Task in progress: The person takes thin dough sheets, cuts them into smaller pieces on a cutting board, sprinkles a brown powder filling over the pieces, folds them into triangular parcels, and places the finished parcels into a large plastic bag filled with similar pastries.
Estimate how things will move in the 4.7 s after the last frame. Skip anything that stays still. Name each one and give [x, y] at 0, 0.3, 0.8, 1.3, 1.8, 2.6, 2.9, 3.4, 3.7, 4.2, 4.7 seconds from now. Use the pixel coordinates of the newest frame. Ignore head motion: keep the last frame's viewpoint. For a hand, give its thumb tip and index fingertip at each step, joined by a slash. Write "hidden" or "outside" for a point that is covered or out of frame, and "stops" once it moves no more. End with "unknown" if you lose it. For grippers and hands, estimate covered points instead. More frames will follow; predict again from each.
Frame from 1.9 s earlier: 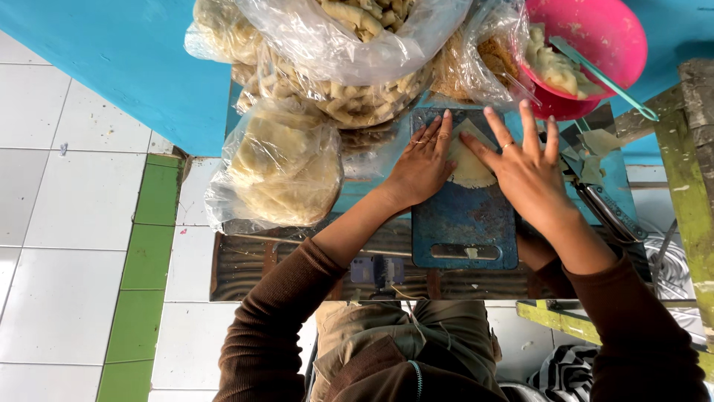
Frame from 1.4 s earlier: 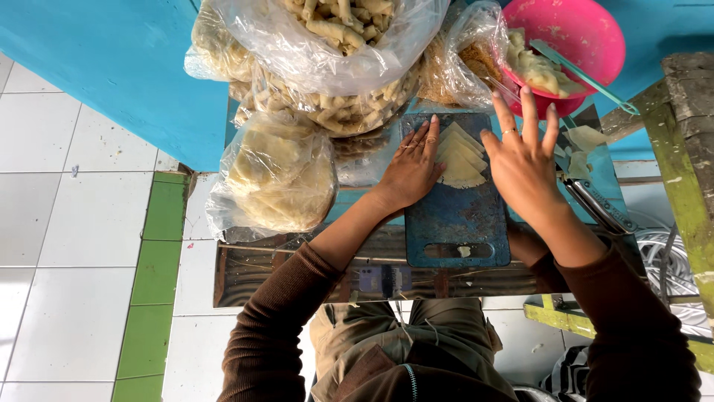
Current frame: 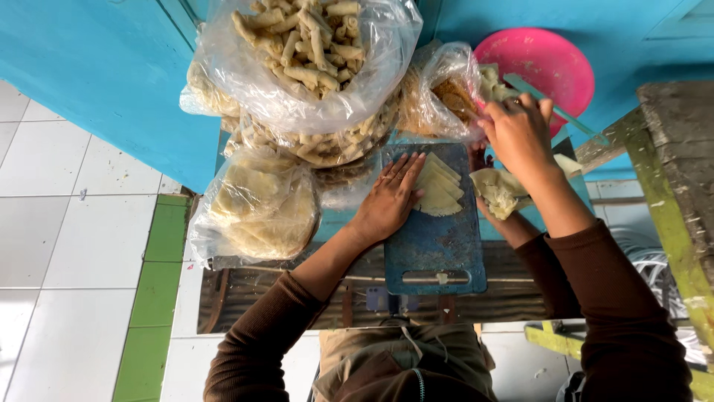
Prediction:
small clear plastic spoon: [473, 115] [473, 114] [466, 115] [469, 118] [485, 100] [459, 196] [456, 200] [456, 202] [461, 196] [481, 120] [482, 128]
left hand: [421, 192]/[421, 155] [421, 189]/[413, 165] [423, 198]/[407, 190] [422, 200]/[409, 196] [423, 200]/[410, 195] [420, 200]/[407, 195] [430, 210]/[409, 193] [437, 213]/[409, 191] [423, 198]/[408, 187] [420, 203]/[424, 180] [418, 215]/[420, 191]
right hand: [481, 123]/[490, 117] [481, 127]/[488, 122] [482, 125]/[487, 126] [484, 124]/[484, 118] [509, 109]/[509, 99] [497, 206]/[490, 197] [492, 210]/[489, 198] [491, 212]/[488, 200] [497, 209]/[494, 198] [501, 117]/[505, 111] [451, 215]/[462, 203]

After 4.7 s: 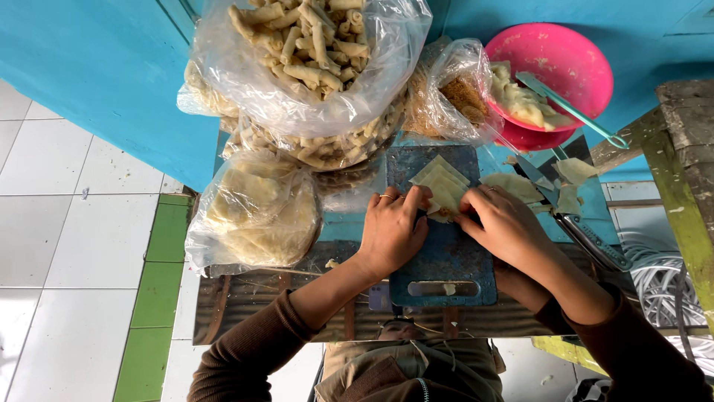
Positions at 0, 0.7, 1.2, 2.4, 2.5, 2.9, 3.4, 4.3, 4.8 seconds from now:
thin triangular dough wrapper: [444, 209] [442, 212] [445, 210] [441, 201] [441, 202] [441, 204] [440, 201] [443, 198] [442, 190]
left hand: [423, 219]/[426, 194] [424, 223]/[436, 211] [423, 227]/[440, 212] [439, 214]/[428, 208] [436, 212]/[429, 206] [432, 209]/[434, 201] [434, 201]/[427, 197] [436, 195]/[430, 191] [435, 191]/[425, 185]
right hand: [458, 219]/[470, 207] [456, 224]/[453, 210] [462, 216]/[456, 209] [448, 207]/[448, 199] [448, 206]/[450, 194] [456, 207]/[450, 201] [450, 201]/[455, 195] [456, 202]/[458, 194] [461, 200]/[453, 186]

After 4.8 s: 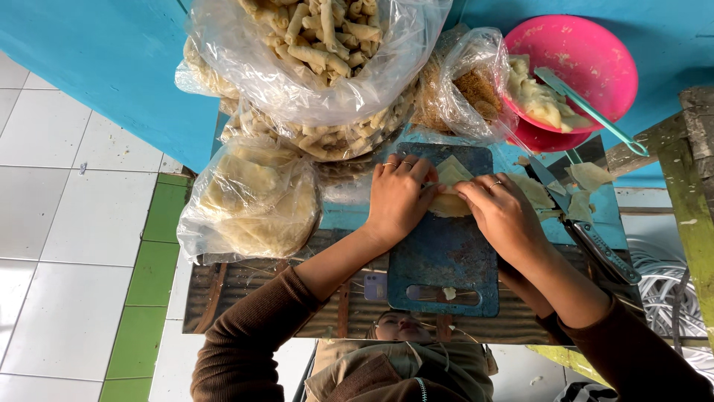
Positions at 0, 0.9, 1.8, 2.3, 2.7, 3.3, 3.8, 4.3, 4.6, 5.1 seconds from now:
small clear plastic spoon: [504, 127] [504, 127] [502, 114] [505, 113] [507, 129] [474, 199] [472, 200] [475, 198] [509, 142] [504, 129]
left hand: [439, 188]/[430, 182] [443, 194]/[432, 181] [449, 200]/[446, 180] [446, 200]/[444, 176] [455, 208]/[443, 173] [459, 212]/[439, 175] [460, 211]/[438, 176] [453, 194]/[437, 174] [435, 191]/[433, 173] [437, 194]/[434, 175]

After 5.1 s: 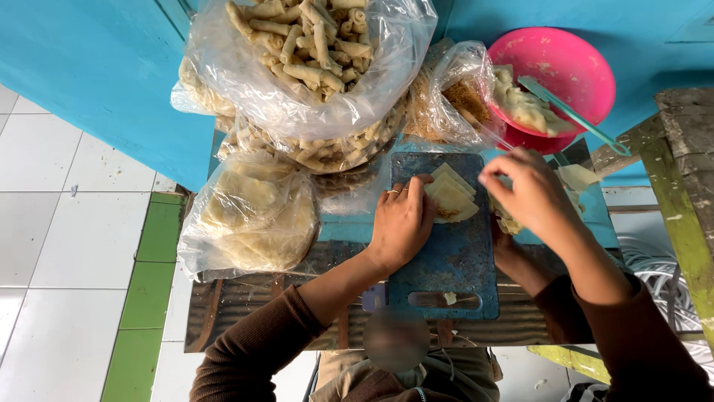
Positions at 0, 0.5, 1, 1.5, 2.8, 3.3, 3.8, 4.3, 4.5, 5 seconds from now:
thin triangular dough wrapper: [452, 205] [454, 206] [452, 204] [445, 202] [446, 199] [447, 199] [450, 194] [448, 189] [444, 180] [457, 171]
left hand: [432, 201]/[428, 182] [440, 224]/[431, 189] [434, 219]/[437, 217] [436, 208]/[434, 207] [437, 199]/[431, 193] [440, 197]/[434, 195] [441, 193]/[433, 191] [435, 192]/[435, 192] [436, 179]/[431, 173] [436, 190]/[421, 181]
right hand: [483, 178]/[492, 172] [469, 216]/[480, 205] [466, 208]/[474, 193] [454, 218]/[456, 191] [454, 203]/[454, 195] [456, 208]/[456, 197] [460, 196]/[460, 189] [469, 206]/[457, 189] [474, 200]/[456, 171] [471, 175]/[462, 153]

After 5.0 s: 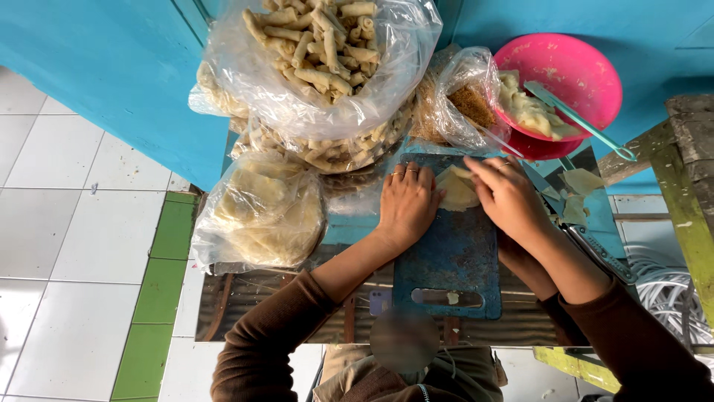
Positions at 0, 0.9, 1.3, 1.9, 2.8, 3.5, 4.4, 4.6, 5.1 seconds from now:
small clear plastic spoon: [496, 137] [494, 124] [488, 127] [489, 124] [499, 140] [464, 194] [491, 131] stops
left hand: [443, 193]/[428, 183] [454, 193]/[450, 178] [450, 194]/[446, 179] [447, 196]/[443, 181] [460, 206]/[441, 177] [457, 204]/[438, 177] [441, 196]/[439, 177] stops
right hand: [477, 179]/[468, 157] [502, 128]/[503, 125] [498, 136]/[499, 128] [503, 125]/[503, 117] [526, 149]/[524, 137] [497, 206]/[487, 190] [492, 166]/[497, 152] [467, 197]/[479, 184] [471, 196]/[480, 189]

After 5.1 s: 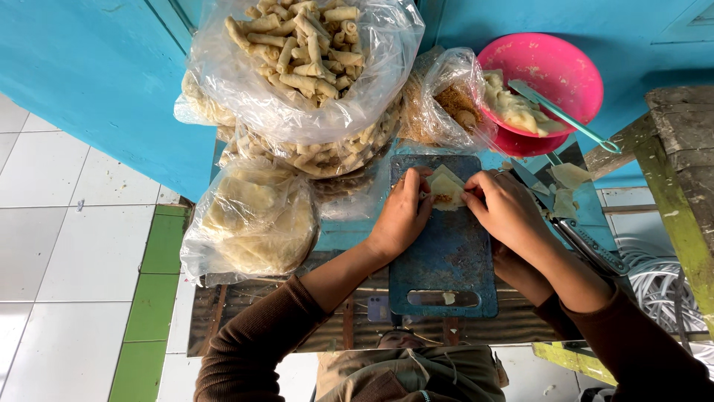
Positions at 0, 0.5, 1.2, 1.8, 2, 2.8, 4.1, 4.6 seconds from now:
thin triangular dough wrapper: [447, 195] [445, 191] [443, 191] [438, 187] [443, 191] [443, 189] [442, 181] [463, 153]
left hand: [431, 199]/[428, 175] [434, 212]/[432, 187] [433, 199]/[436, 191] [436, 193]/[429, 177] [436, 196]/[436, 190] [437, 190]/[432, 186] [432, 181]/[427, 171] [429, 192]/[421, 182]
right hand: [463, 195]/[471, 188] [461, 189]/[461, 179] [452, 200]/[450, 176] [447, 192]/[453, 182] [451, 195]/[454, 189] [453, 195]/[453, 187] [472, 195]/[451, 178] [480, 158]/[483, 141]

